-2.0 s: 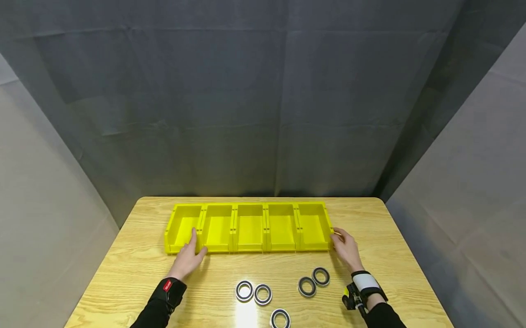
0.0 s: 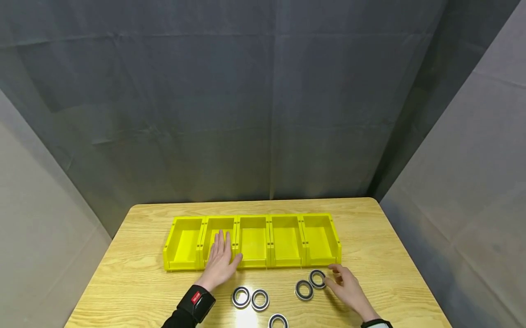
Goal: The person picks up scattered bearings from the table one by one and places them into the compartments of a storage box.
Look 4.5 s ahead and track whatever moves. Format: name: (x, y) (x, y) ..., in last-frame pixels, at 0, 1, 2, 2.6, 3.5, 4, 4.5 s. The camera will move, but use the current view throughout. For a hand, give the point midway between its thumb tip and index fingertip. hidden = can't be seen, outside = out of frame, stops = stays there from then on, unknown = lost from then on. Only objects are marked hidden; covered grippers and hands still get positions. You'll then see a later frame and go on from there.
steel bearing with black seal: (317, 279) (318, 279) (320, 283) (327, 289) (327, 288) (328, 287) (328, 281)
left hand: (237, 242) (247, 238) stops
right hand: (327, 271) (313, 277) (316, 283) (324, 290) (324, 290) (325, 290) (324, 283)

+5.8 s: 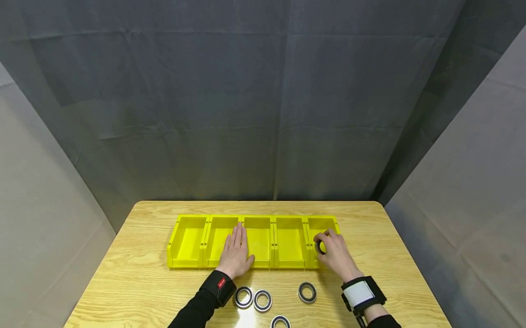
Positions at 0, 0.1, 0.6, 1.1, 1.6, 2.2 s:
steel bearing with black seal: (322, 246) (321, 245) (316, 239) (319, 232) (323, 234) hidden
right hand: (318, 247) (316, 245) (311, 239) (316, 231) (318, 233) unknown

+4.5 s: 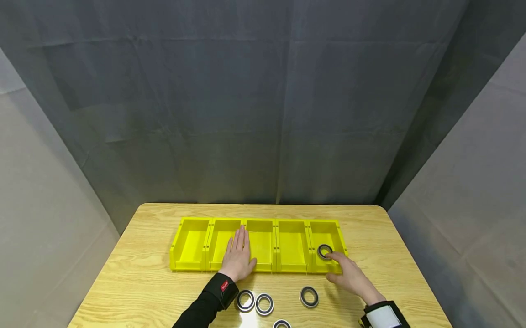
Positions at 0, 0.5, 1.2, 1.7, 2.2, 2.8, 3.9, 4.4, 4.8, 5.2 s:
right hand: (326, 264) (317, 286) (307, 301) (304, 301) (303, 299) (305, 296) (309, 300) (304, 297) (307, 299) (308, 300)

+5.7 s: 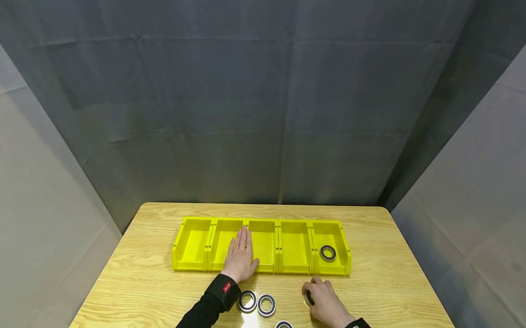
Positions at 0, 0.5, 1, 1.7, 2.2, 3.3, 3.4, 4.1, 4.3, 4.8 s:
steel bearing with black seal: (311, 297) (308, 294) (307, 291) (309, 287) (308, 284) (304, 270) (304, 268) (294, 279) (292, 280) (290, 282)
right hand: (312, 299) (307, 294) (306, 291) (305, 286) (305, 284) (300, 271) (299, 269) (289, 279) (288, 278) (289, 283)

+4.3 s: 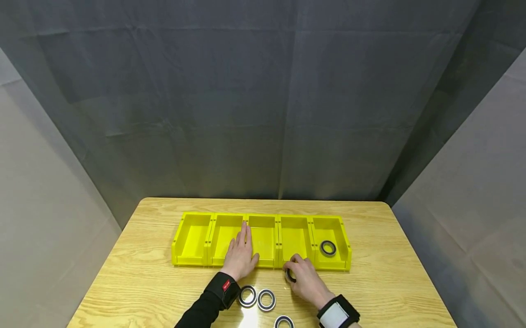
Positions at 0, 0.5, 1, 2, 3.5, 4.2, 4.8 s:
steel bearing with black seal: (292, 275) (290, 278) (289, 279) (288, 284) stops
right hand: (287, 273) (289, 279) (288, 280) (289, 285) stops

